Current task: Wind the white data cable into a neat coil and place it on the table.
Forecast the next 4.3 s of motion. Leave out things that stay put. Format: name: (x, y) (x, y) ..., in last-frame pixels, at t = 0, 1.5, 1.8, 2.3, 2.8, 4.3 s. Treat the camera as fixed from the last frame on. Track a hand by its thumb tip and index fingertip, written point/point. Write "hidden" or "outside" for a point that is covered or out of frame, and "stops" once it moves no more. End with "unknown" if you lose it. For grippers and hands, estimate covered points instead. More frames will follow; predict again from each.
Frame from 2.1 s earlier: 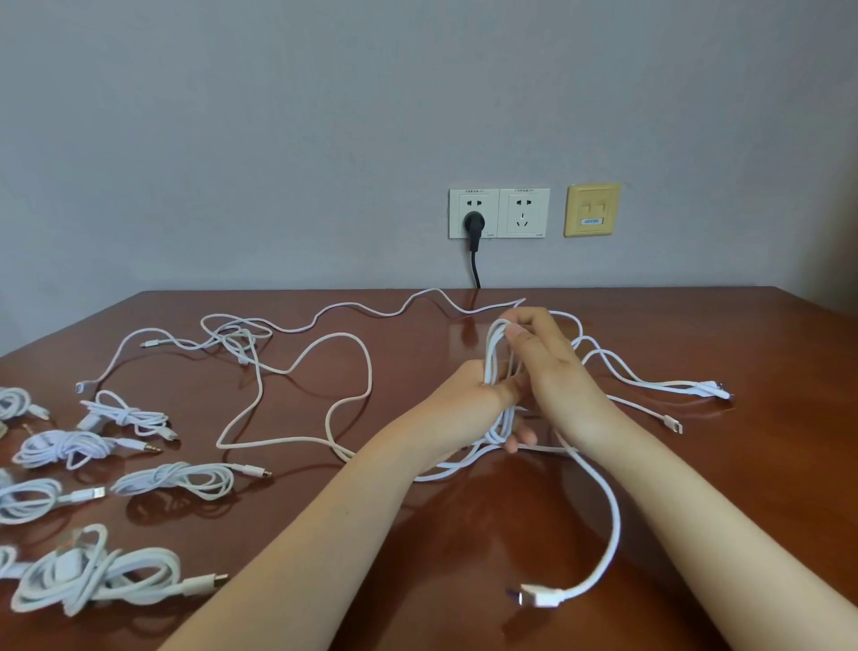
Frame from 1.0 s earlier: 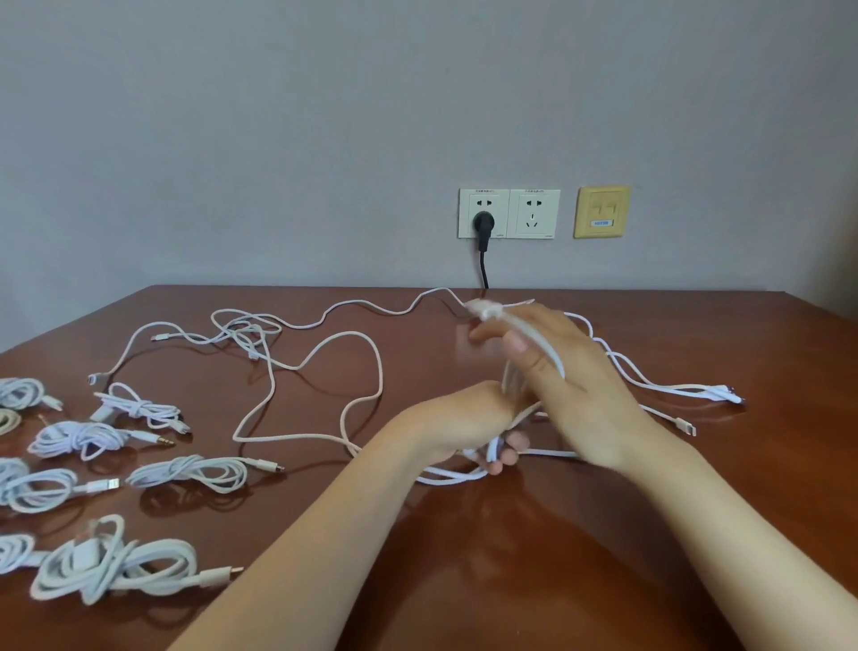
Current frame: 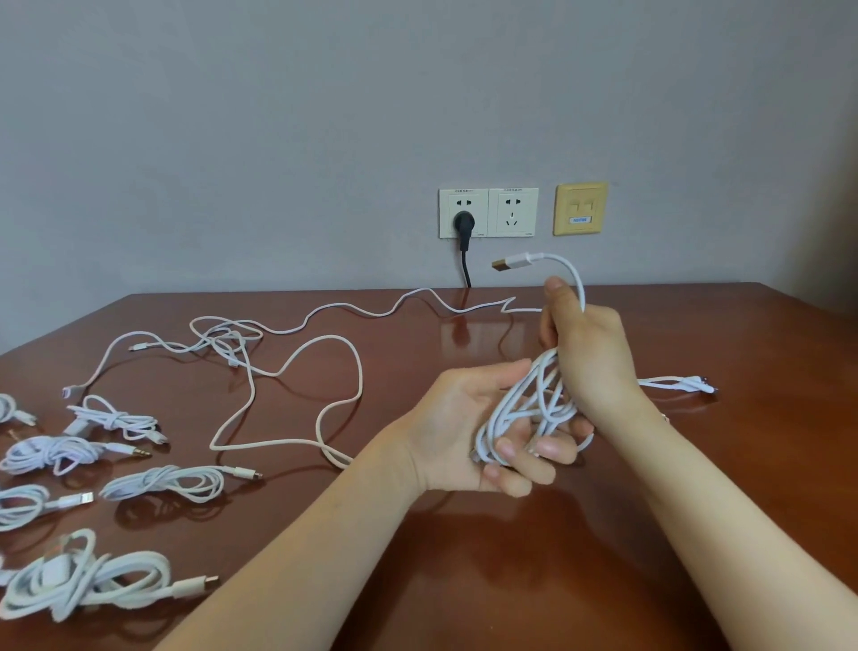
white USB data cable: (530, 405) (472, 303) (442, 304) (509, 373) (563, 406) (479, 329)
left hand: (561, 372)/(595, 440) (464, 308)/(488, 333) (436, 305)/(439, 318) (496, 384)/(513, 339) (552, 421)/(561, 409) (483, 334)/(486, 347)
right hand: (550, 274)/(561, 340) (522, 294)/(505, 320) (459, 337)/(449, 360) (480, 323)/(463, 334) (503, 340)/(509, 342) (484, 323)/(484, 359)

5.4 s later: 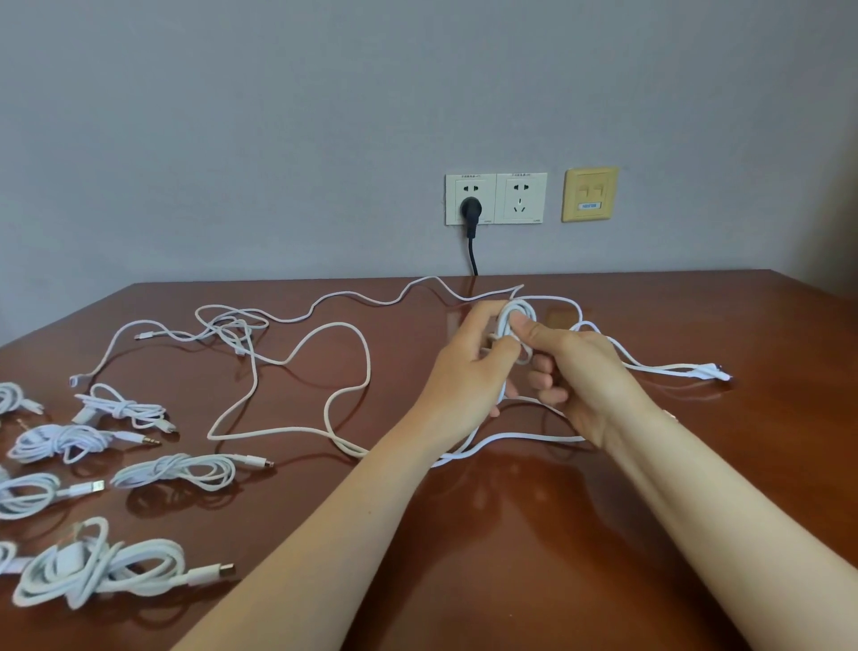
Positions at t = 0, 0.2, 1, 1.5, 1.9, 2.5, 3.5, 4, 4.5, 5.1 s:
white USB data cable: (513, 336) (509, 335) (503, 355) (497, 351) (512, 357) (449, 368) (293, 400) (233, 427) stops
long white data cable: (330, 436) (330, 436) (330, 436) (330, 436) (330, 436) (330, 436) (420, 369) (432, 347) (447, 309) (487, 385)
left hand: (512, 336)/(535, 312) (508, 337)/(531, 317) (501, 331)/(532, 287) (490, 345)/(508, 311) (513, 350)/(520, 312) (432, 365)/(466, 318) (277, 373)/(253, 368) (318, 347)/(320, 328) (365, 343)/(388, 331) (472, 401)/(507, 404)
right hand: (503, 318)/(527, 343) (502, 326)/(505, 343) (505, 316)/(507, 345) (500, 325)/(485, 317) (506, 333)/(494, 327) (477, 369)/(454, 341) (455, 365)/(456, 360) (469, 359)/(473, 361) (501, 339)/(487, 346) (478, 348)/(469, 360)

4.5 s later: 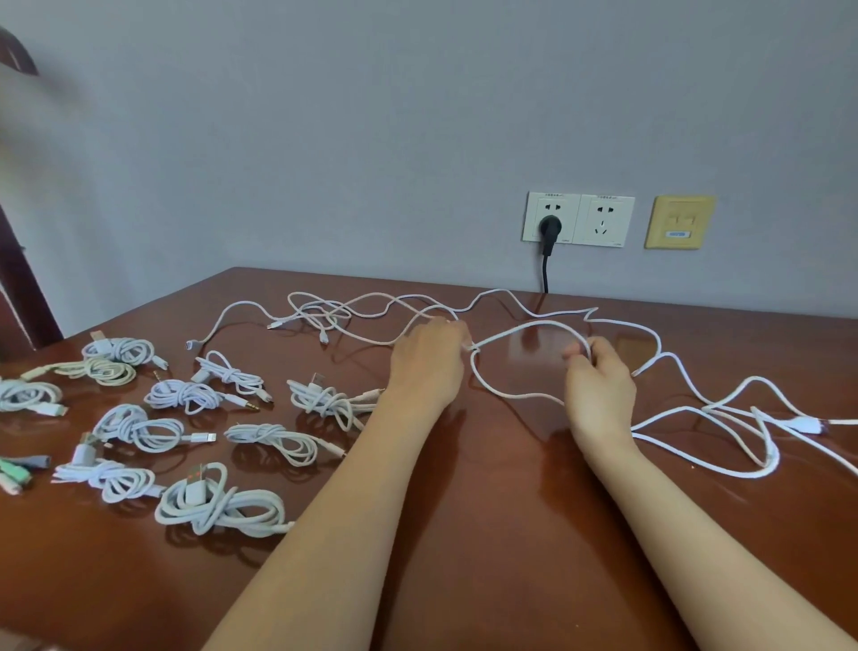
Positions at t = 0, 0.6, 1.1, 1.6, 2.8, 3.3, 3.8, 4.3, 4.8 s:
long white data cable: (534, 323) (567, 401) (564, 345) (550, 322) (502, 353) (490, 364) (505, 380) (533, 387) (538, 374)
left hand: (444, 346)/(464, 337) (545, 415)/(580, 424) (478, 366)/(495, 340) (492, 312)/(511, 335) (495, 316)/(503, 308) (450, 311)/(458, 302) (515, 327)/(537, 356) (550, 338)/(567, 384) (548, 363)/(562, 382)
right hand: (578, 359)/(564, 364) (554, 365)/(544, 376) (602, 359)/(600, 346) (585, 366)/(575, 337) (507, 363)/(511, 394) (518, 372)/(520, 389) (507, 354)/(509, 372) (531, 364)/(578, 362) (576, 333)/(563, 347)

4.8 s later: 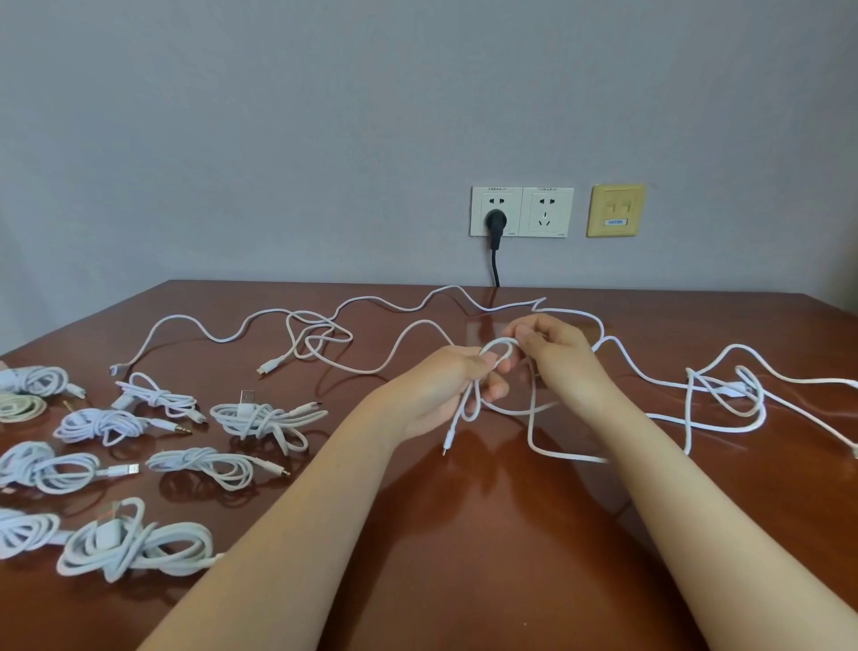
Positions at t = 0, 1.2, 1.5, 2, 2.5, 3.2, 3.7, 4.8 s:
long white data cable: (483, 369) (483, 350) (475, 351) (435, 343) (405, 363) (448, 371) (485, 374) (465, 344)
left hand: (492, 357)/(506, 375) (484, 335)/(488, 342) (464, 332)/(458, 335) (424, 315)/(440, 328) (404, 327)/(413, 326) (449, 335)/(462, 354) (483, 314)/(527, 365) (465, 338)/(475, 364)
right hand: (518, 324)/(505, 340) (490, 360)/(492, 398) (469, 360)/(459, 374) (466, 402)/(466, 422) (487, 384)/(468, 392) (452, 365)/(461, 362) (488, 360)/(490, 367) (510, 339)/(505, 351)

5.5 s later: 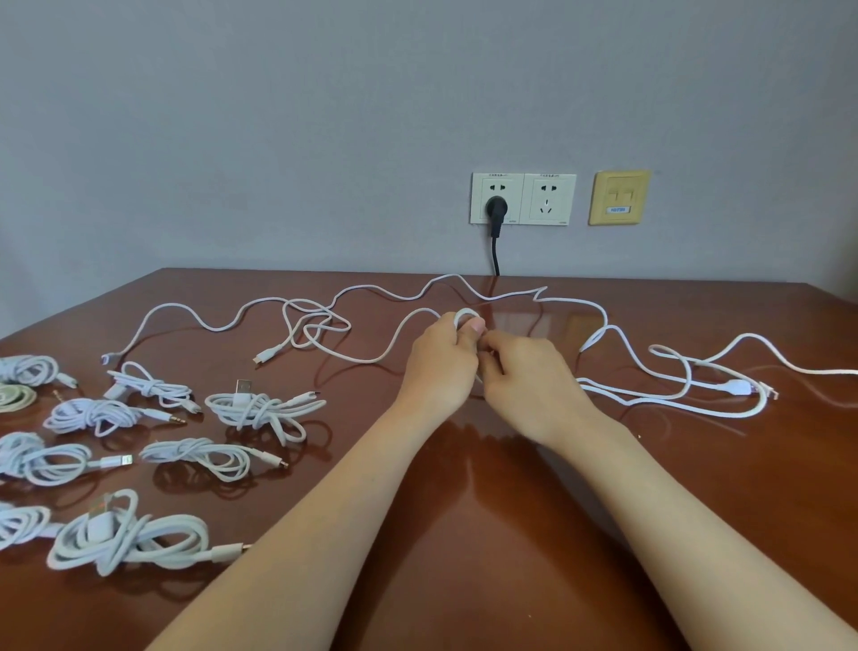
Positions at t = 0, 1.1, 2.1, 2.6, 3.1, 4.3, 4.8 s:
long white data cable: (469, 329) (411, 350) (438, 371) (472, 373) (466, 405) (449, 338) (459, 336)
left hand: (472, 316)/(474, 338) (404, 307)/(412, 303) (440, 322)/(452, 327) (472, 294)/(503, 366) (531, 337)/(509, 388) (443, 308)/(461, 332) (455, 303)/(469, 323)
right hand: (482, 347)/(481, 363) (472, 343)/(479, 368) (451, 352)/(445, 359) (470, 358)/(474, 360) (499, 374)/(485, 375) (472, 357)/(491, 383) (467, 371)/(477, 392)

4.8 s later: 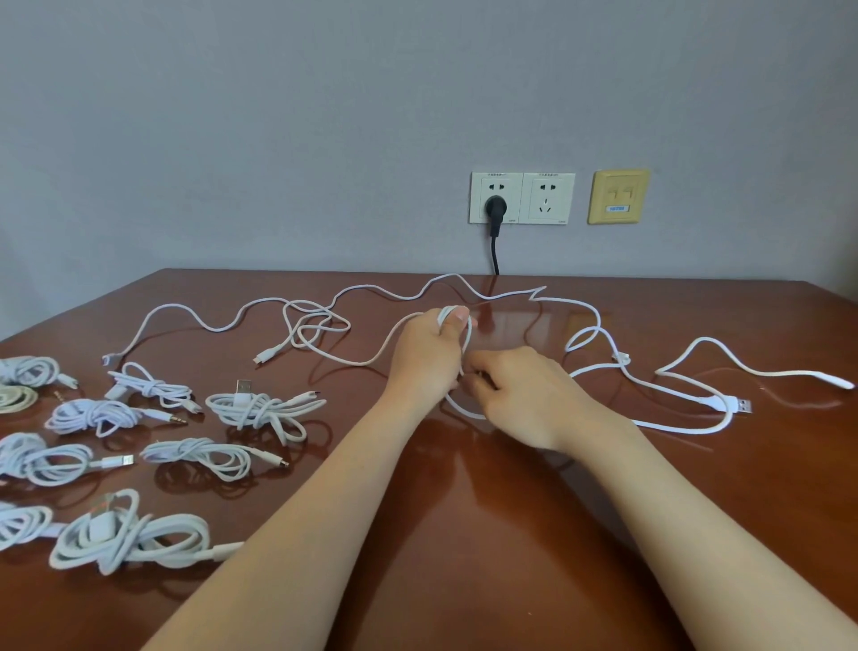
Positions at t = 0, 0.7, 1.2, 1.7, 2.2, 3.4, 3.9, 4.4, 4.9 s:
long white data cable: (459, 336) (440, 355) (407, 350) (434, 361) (476, 360) (498, 363) (470, 350) (532, 346) (479, 305)
left hand: (455, 303)/(468, 322) (431, 300)/(451, 318) (392, 295)/(404, 308) (436, 296)/(452, 321) (476, 282)/(523, 346) (506, 364)/(523, 384) (457, 357)/(472, 378) (509, 360)/(524, 382) (455, 306)/(459, 309)
right hand: (467, 370)/(477, 391) (459, 367)/(473, 387) (475, 342)/(479, 346) (450, 360)/(442, 361) (483, 329)/(478, 333) (514, 300)/(549, 351) (505, 312)/(516, 337) (530, 325)/(516, 327) (486, 329)/(489, 354)

